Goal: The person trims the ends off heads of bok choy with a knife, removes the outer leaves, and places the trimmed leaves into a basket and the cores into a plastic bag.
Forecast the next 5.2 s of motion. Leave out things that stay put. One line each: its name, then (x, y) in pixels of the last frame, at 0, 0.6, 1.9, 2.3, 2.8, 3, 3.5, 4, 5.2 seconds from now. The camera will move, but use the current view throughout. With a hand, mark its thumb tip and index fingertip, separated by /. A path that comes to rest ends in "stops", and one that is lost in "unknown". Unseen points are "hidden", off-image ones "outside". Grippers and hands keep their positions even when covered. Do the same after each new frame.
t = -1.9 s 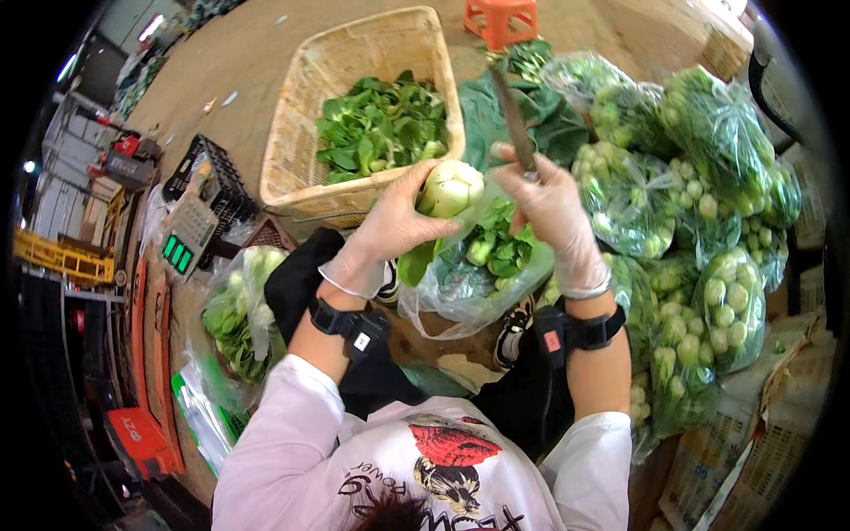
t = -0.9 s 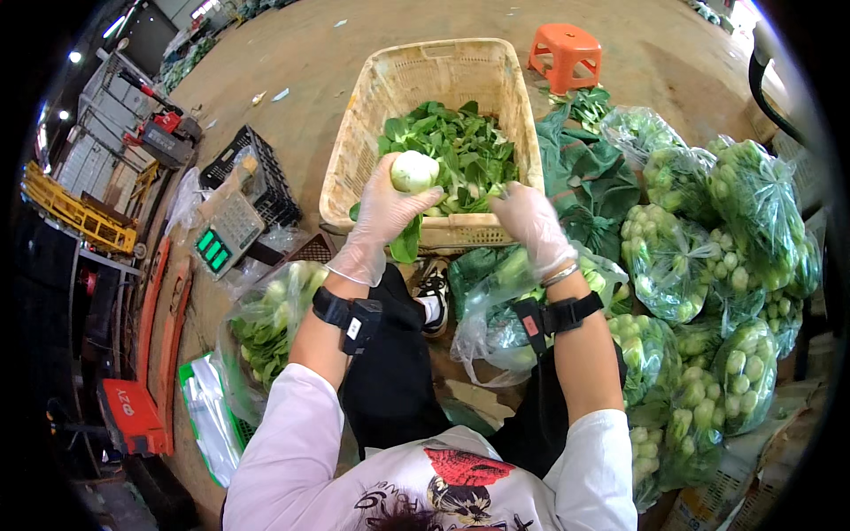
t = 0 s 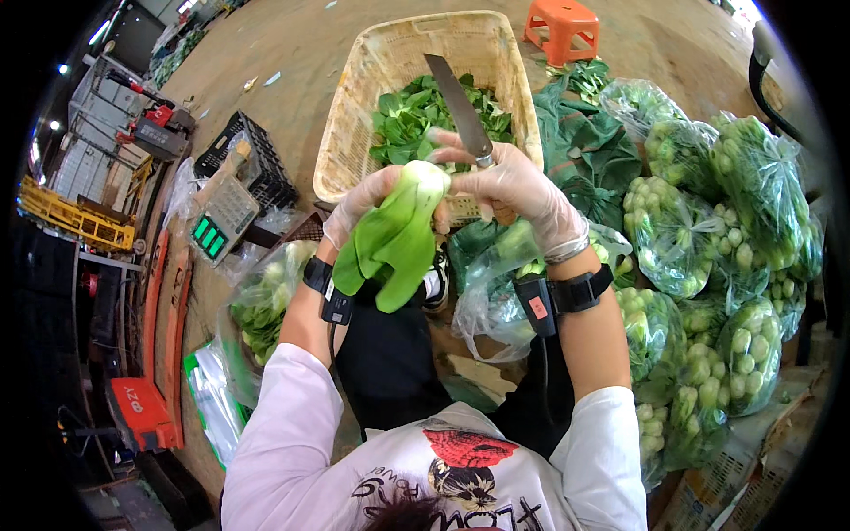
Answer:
kitchen knife: (465, 117) (455, 142) (475, 153) (490, 161) (509, 172) (519, 172) (546, 192) (569, 210) (639, 143)
bok choy head: (398, 228) (448, 204) (422, 180) (406, 167) (263, 326) (294, 301) hidden hidden hidden
open clear plastic bag of untrimmed bok choy: (507, 285) (507, 285) (507, 285) (507, 285) (507, 285) (507, 285) (540, 278) (506, 290) (506, 290)
left hand: (394, 170)/(445, 181) (462, 202)/(456, 168) (453, 191)/(440, 166) (433, 173)/(403, 142) (268, 324)/(257, 321) (301, 304)/(290, 296) (299, 310)/(283, 293) (375, 323)/(389, 310) (569, 280)/(553, 245)
right hand: (451, 177)/(449, 134) (446, 187)/(456, 166) (499, 180)/(505, 179) (506, 178)/(523, 175) (514, 193)/(529, 192) (525, 199)/(540, 201) (559, 283)/(560, 280) (601, 228)/(588, 205) (639, 170)/(654, 153)

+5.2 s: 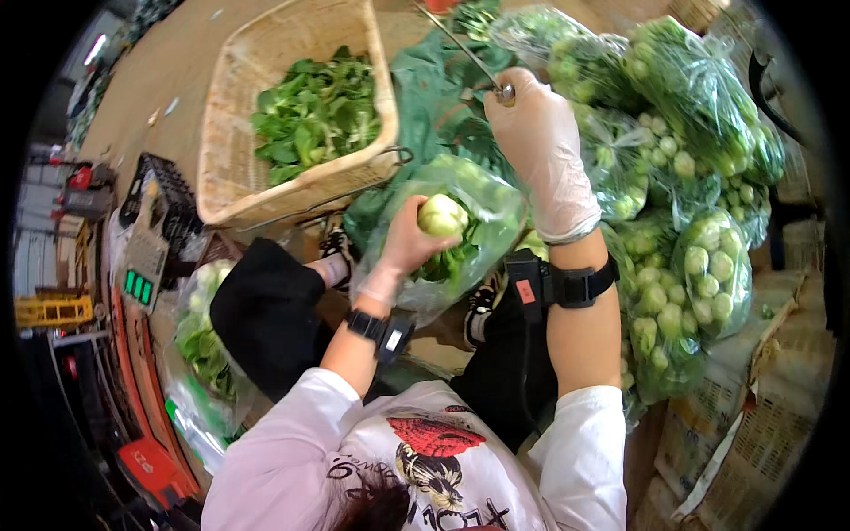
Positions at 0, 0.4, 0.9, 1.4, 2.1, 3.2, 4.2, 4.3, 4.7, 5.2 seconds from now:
kitchen knife: (475, 61) (291, 132) (257, 131) (320, 133) (237, 185) (251, 124) (243, 128) (262, 105) (280, 71) (226, 167)
bok choy head: (442, 223) (297, 205) (257, 223) (228, 237) (242, 175) (242, 183) (237, 246) (254, 224) (232, 225) (236, 254)
left hand: (454, 235)/(429, 201) (294, 196)/(297, 144) (268, 219)/(282, 163) (223, 219)/(246, 173) (266, 191)/(236, 152) (254, 186)/(245, 147) (203, 185)/(252, 168) (214, 178)/(245, 168) (222, 203)/(241, 167) (219, 225)/(257, 190)
right hand: (480, 93)/(503, 66) (293, 202)/(308, 137) (261, 203)/(272, 172) (315, 145)/(312, 132) (275, 179)/(279, 168) (253, 176)/(270, 142) (246, 197)/(245, 185) (256, 175)/(268, 165) (284, 96)/(300, 51) (248, 210)/(260, 194)

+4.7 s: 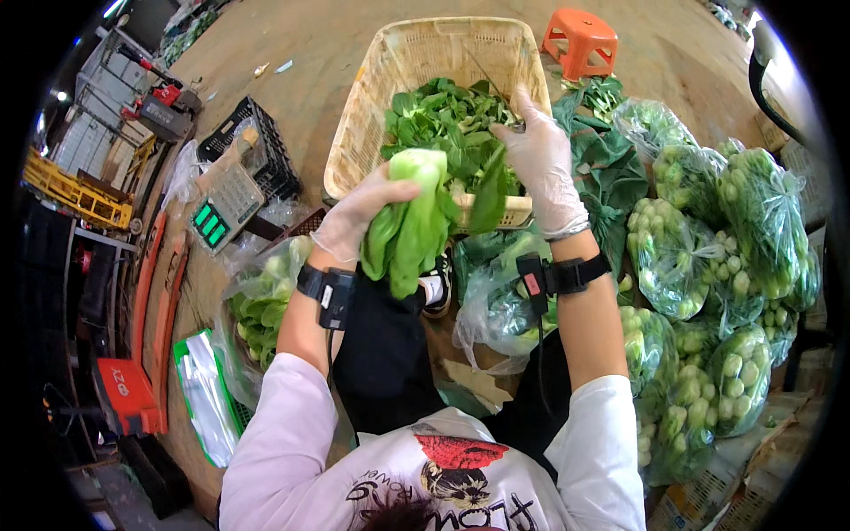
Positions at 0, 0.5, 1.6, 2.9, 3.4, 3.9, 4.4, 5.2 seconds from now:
kitchen knife: (502, 96) (435, 158) (495, 132) hidden (316, 260) (312, 208) (492, 228) (656, 260)
bok choy head: (412, 215) (409, 245) (300, 221) (280, 347) (303, 336) (311, 326) hidden hidden
clear plastic bag of trimmed bok choy: (266, 303) (266, 303) (266, 303) (286, 317) (281, 320) (278, 304) stops
open clear plastic bag of untrimmed bok choy: (507, 303) (507, 303) (507, 303) (507, 303) (507, 303) (507, 303) (545, 294) (511, 299)
left hand: (421, 191)/(436, 163) (416, 211)/(445, 193) (244, 226)/(264, 188) (300, 342)/(294, 328) (319, 344)/(301, 318) (319, 342)/(307, 314) (547, 308)/(544, 303) (586, 288)/(585, 271)
right hand: (498, 121)/(525, 88) (451, 210)/(452, 199) (485, 180)/(476, 171) (348, 296)/(357, 284) (307, 282)/(305, 287) (311, 247)/(316, 243) (611, 305)/(642, 260) (649, 266)/(656, 249)

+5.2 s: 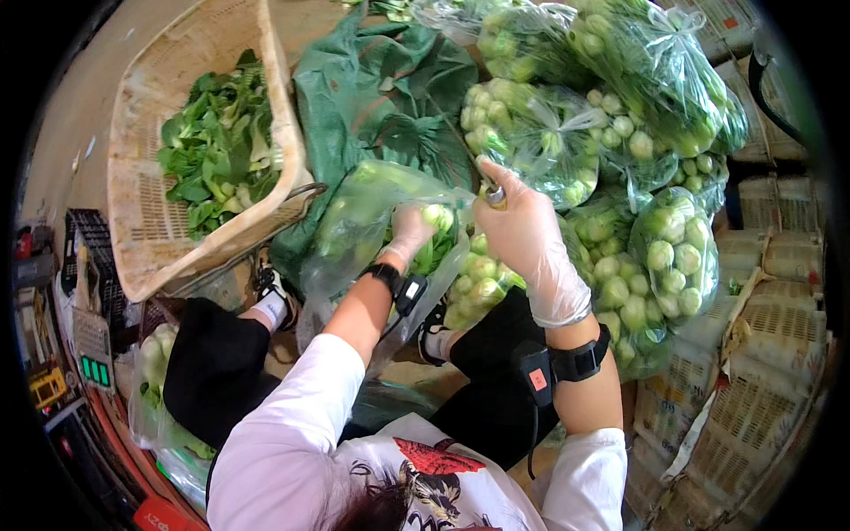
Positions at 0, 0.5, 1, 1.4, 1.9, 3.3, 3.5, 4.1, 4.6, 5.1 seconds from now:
kitchen knife: (489, 183) (287, 180) (194, 202) (159, 227) hidden (164, 245) (133, 205) (136, 220) (185, 117) (130, 209)
bok choy head: (436, 226) (285, 283) (179, 211) (169, 237) (129, 251) (165, 267) (189, 305) (178, 318) (170, 325) (168, 307)
left hand: (439, 222)/(430, 203) (327, 306)/(252, 218) (202, 227)/(177, 205) (188, 239)/(171, 214) (150, 253)/(106, 239) (199, 264)/(159, 213) (168, 283)/(175, 232) (163, 290)/(187, 247) (190, 350)/(193, 276) (157, 291)/(168, 243)
right hand: (479, 199)/(486, 165) (275, 318)/(276, 228) (223, 225)/(223, 187) (200, 231)/(206, 223) (282, 174)/(292, 165) (153, 286)/(156, 233) (156, 262)/(165, 238) (161, 263)/(187, 257) (189, 176)/(207, 141) (147, 278)/(154, 235)

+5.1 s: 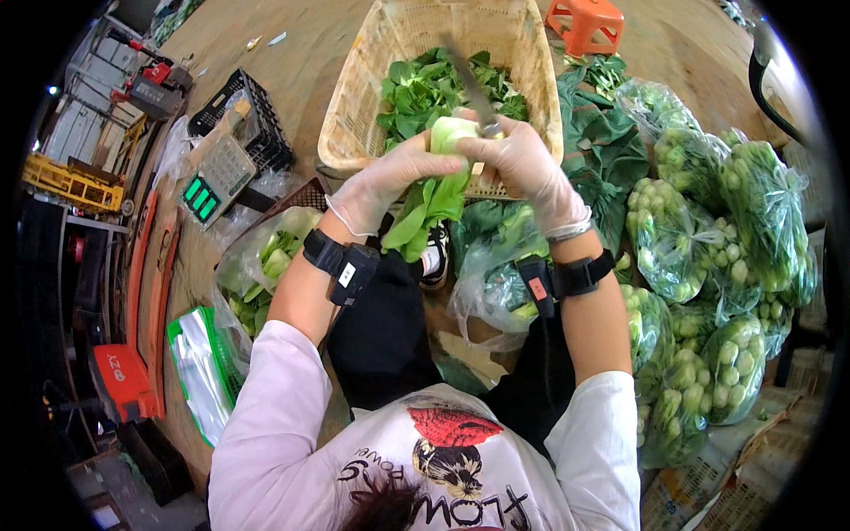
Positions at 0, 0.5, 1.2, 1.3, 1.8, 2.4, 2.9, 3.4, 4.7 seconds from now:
kitchen knife: (474, 93) (511, 84) (473, 111) (511, 126) (433, 130) (452, 124) (438, 123) (480, 87) (493, 117)
bok choy head: (438, 179) (444, 190) (440, 197) (424, 177) (424, 172) (429, 169) (425, 142) (442, 135) (440, 168)
left hand: (463, 159)/(469, 139) (454, 134)/(474, 144) (476, 179)/(481, 152) (458, 180)/(462, 147) (459, 159)/(460, 141) (463, 170)/(458, 145) (456, 155)/(441, 125) (451, 151)/(439, 108) (472, 179)/(463, 131)
right hand: (459, 144)/(460, 125) (493, 125)/(493, 106) (481, 159)/(478, 132) (493, 140)/(493, 111) (473, 155)/(485, 145) (482, 149)/(495, 145) (475, 147)/(485, 142) (468, 124)/(484, 127) (482, 122)/(481, 117)

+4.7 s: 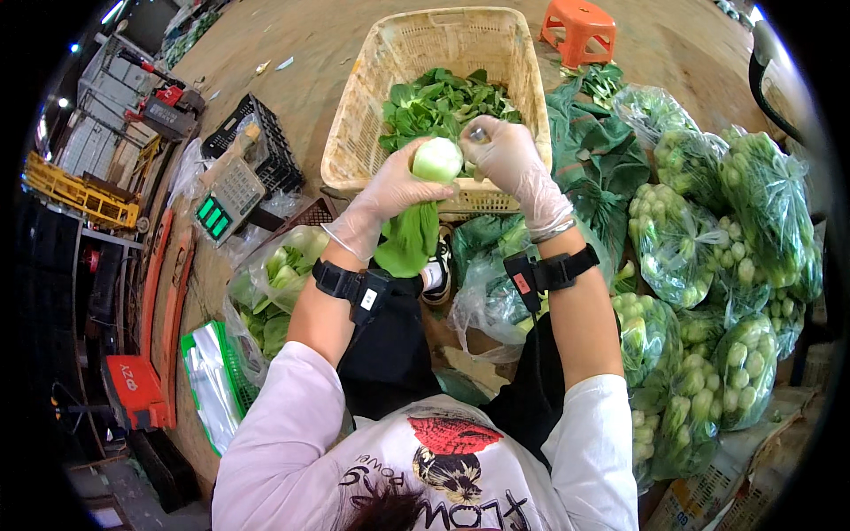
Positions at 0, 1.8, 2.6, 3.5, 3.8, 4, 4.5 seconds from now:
kitchen knife: (477, 133) (478, 209) (493, 116) (435, 116) (510, 98) (591, 95) (455, 106)
bok choy head: (428, 183) (306, 168) (414, 158) (344, 174) (410, 146) (369, 111) (317, 132)
left hand: (456, 192)/(449, 147) (313, 136)/(335, 118) (380, 103)/(447, 107) (369, 140)/(397, 114) (379, 132)/(404, 112) (355, 129)/(382, 120) (351, 131)/(371, 124)
right hand: (466, 138)/(466, 134) (480, 213)/(465, 234) (456, 176)/(463, 160) (422, 170)/(432, 166) (460, 152)/(461, 157) (507, 120)/(512, 118) (449, 145)/(462, 151)

